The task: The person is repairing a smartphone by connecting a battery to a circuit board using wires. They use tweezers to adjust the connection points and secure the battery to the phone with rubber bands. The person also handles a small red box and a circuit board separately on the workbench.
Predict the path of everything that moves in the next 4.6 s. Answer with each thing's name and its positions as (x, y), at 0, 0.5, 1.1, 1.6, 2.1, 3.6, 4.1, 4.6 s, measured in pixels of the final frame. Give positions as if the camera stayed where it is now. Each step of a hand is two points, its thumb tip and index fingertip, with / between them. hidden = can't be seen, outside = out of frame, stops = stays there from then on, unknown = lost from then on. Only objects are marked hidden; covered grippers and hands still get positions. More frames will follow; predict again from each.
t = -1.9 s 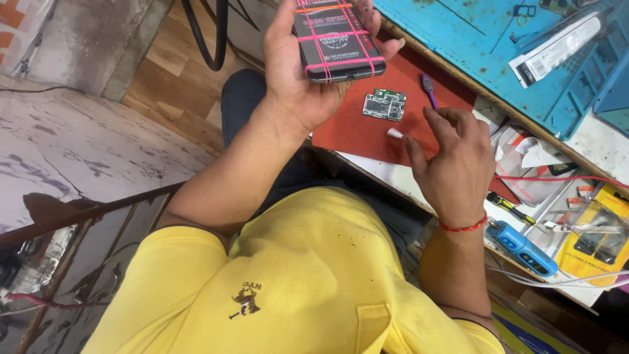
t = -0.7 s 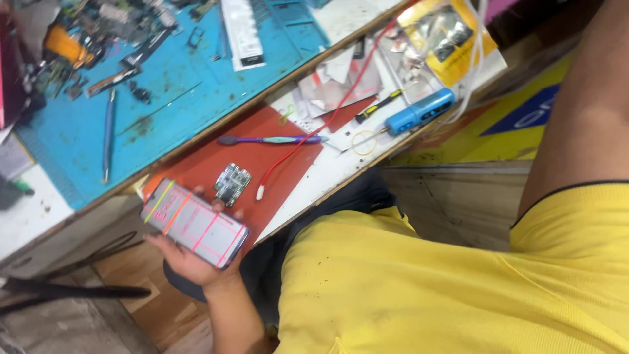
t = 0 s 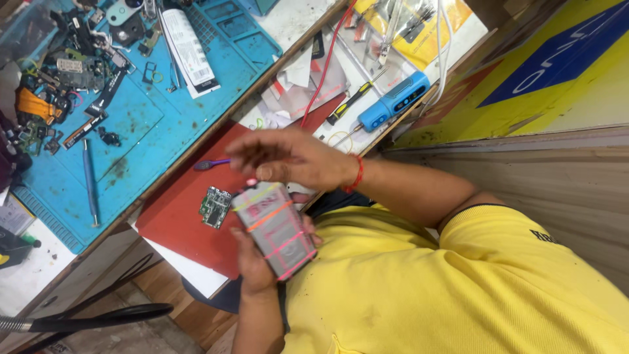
smartphone wrapped in rubber bands: (275, 230) (291, 215) (289, 212) (288, 213) (293, 212) (146, 254) (134, 278) (138, 263)
small red box: hidden hidden hidden hidden hidden hidden (177, 217) (195, 197)
left hand: (228, 233)/(292, 202) (242, 215)/(303, 192) (251, 206)/(296, 184) (252, 206)/(296, 185) (256, 207)/(301, 187) (125, 266)/(132, 234) (96, 282)/(99, 275) (121, 254)/(134, 246)
right hand: (265, 173)/(242, 151) (273, 176)/(260, 164) (276, 179)/(259, 168) (272, 184)/(260, 172) (276, 184)/(263, 172) unknown

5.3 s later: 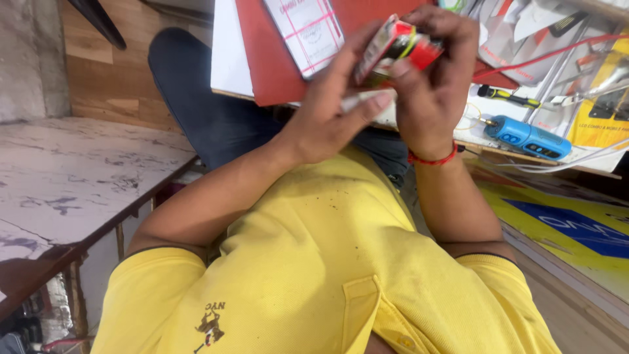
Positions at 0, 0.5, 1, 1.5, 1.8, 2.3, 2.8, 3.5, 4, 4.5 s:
small red box: (398, 53) (389, 94) (391, 100) (395, 78) (382, 46) (379, 55) (377, 79) (380, 78) outside hidden
yellow rubber band: (406, 45) (389, 92) (397, 114) (415, 163) (511, 71) (524, 44) stops
small black and silver packet: hidden hidden hidden hidden hidden hidden (379, 94) (408, 67) (454, 33) (461, 38)
left hand: (378, 100)/(367, 30) (381, 115)/(401, 55) (386, 126)/(397, 80) (406, 36)/(414, 36) (403, 83)/(381, 34) (372, 78)/(388, 12) (360, 87)/(387, 40) (367, 71)/(393, 23) (340, 7)/outside (418, 1)/outside
right hand: (399, 75)/(430, 38) (410, 96)/(406, 80) (412, 128)/(420, 121) (418, 153)/(427, 152) (522, 75)/(527, 60) (374, 72)/(395, 44) (390, 80)/(390, 57) (392, 86)/(400, 73) (463, 42)/(479, 39) (468, 52)/(481, 38)

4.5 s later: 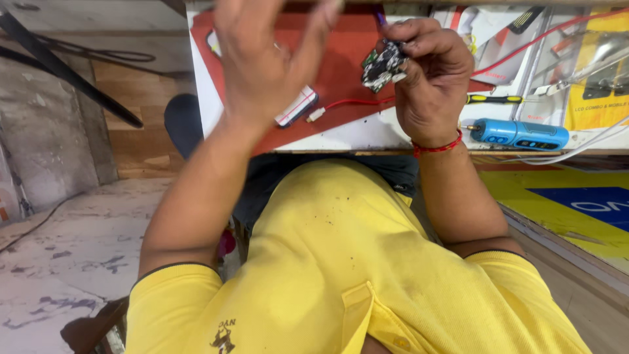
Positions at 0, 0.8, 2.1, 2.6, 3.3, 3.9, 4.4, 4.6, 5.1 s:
smartphone wrapped in rubber bands: (287, 98) (287, 98) (287, 98) (264, 85) (264, 113) (286, 126) (297, 123) (305, 121) (311, 117)
small black and silver packet: (390, 57) (337, 82) hidden hidden hidden hidden hidden hidden hidden
small lump of black paste: hidden hidden hidden hidden (375, 103) (358, 96) (367, 96) (377, 93) (371, 97)
left hand: (333, 39)/(325, 19) (331, 98)/(335, 95) (275, 79)/(305, 36) (254, 94)/(300, 58) (309, 130)/(303, 54) (329, 130)/(322, 68) (330, 140)/(332, 56) (340, 131)/(342, 59) (345, 129)/(351, 65)
right hand: (399, 69)/(410, 54) (339, 103)/(346, 79) (392, 93)/(384, 74) (375, 107)/(377, 101) (383, 107)/(378, 100) (361, 102)/(368, 93) (371, 100)/(369, 89) (381, 97)/(387, 85) (368, 102)/(374, 96)

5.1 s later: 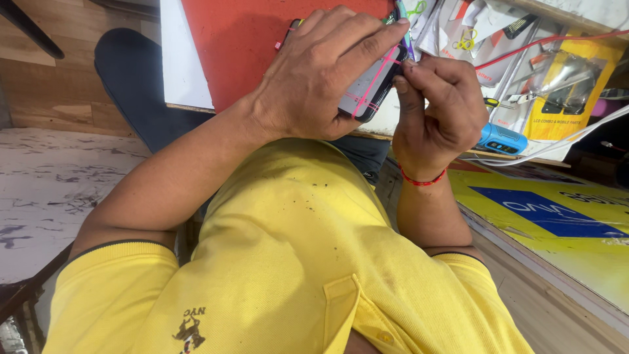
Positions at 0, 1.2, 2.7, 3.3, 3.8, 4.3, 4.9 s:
smartphone wrapped in rubber bands: (356, 74) (355, 69) (373, 89) (361, 85) (342, 75) (332, 73) (335, 72)
small lump of black paste: (402, 69) hidden (421, 91) (419, 85) (418, 76) (404, 81) (431, 124)
left hand: (358, 102)/(394, 27) (362, 96)/(389, 14) (372, 121)/(416, 44) (372, 112)/(408, 36) (379, 96)/(400, 27) (371, 90)/(395, 24) (355, 89)/(396, 27)
right hand: (395, 75)/(409, 67) (432, 102)/(429, 94) (435, 95)/(467, 78) (424, 86)/(437, 77) (418, 78)/(434, 71) (404, 89)/(412, 75) (441, 124)/(442, 110)

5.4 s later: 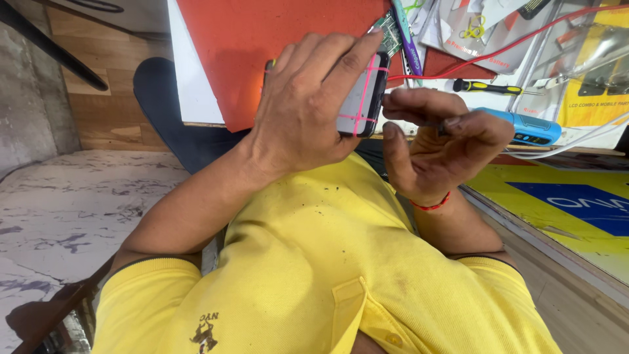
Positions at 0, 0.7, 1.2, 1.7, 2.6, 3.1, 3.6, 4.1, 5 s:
smartphone wrapped in rubber bands: (339, 93) (350, 100) (316, 94) (308, 92) (314, 98) (314, 98) (318, 99) (346, 111) (313, 88)
small lump of black paste: (445, 129) hidden hidden hidden hidden (384, 152) (399, 168) (417, 187) (485, 139)
left hand: (360, 118)/(369, 34) (365, 122)/(375, 45) (354, 111)/(360, 37) (344, 103)/(358, 38) (354, 113)/(361, 41) (351, 114)/(363, 37) (345, 125)/(362, 46) (349, 135)/(374, 59) (339, 109)/(365, 47)
right hand: (386, 127)/(450, 122) (393, 130)/(449, 121) (379, 125)/(388, 104) (377, 132)/(378, 116) (386, 130)/(401, 123) (380, 146)/(400, 142) (386, 175)/(402, 168) (425, 183)/(439, 165) (472, 185)/(493, 133)

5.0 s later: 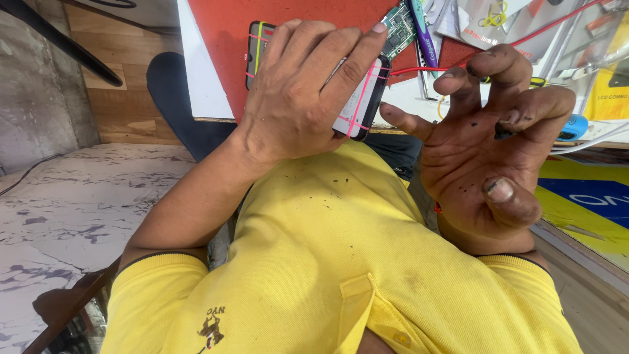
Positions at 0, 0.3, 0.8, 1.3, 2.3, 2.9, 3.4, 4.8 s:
smartphone wrapped in rubber bands: (319, 79) (316, 76) (329, 73) (344, 97) (347, 103) (337, 94) (325, 90) (302, 38)
small lump of black paste: (503, 131) (499, 128) (483, 65) (484, 93) (395, 90) hidden hidden hidden
left hand: (348, 100)/(373, 33) (343, 93)/(373, 32) (355, 92)/(390, 35) (350, 114)/(385, 40) (347, 135)/(388, 62) (346, 131)/(388, 64) (350, 135)/(395, 62) (325, 68)/outside
right hand: (488, 181)/(513, 125) (486, 182)/(508, 116) (505, 119)/(493, 60) (463, 142)/(491, 80) (397, 93)/(408, 88) (399, 106)/(421, 96) (388, 110)/(398, 102) (515, 52)/(521, 53)

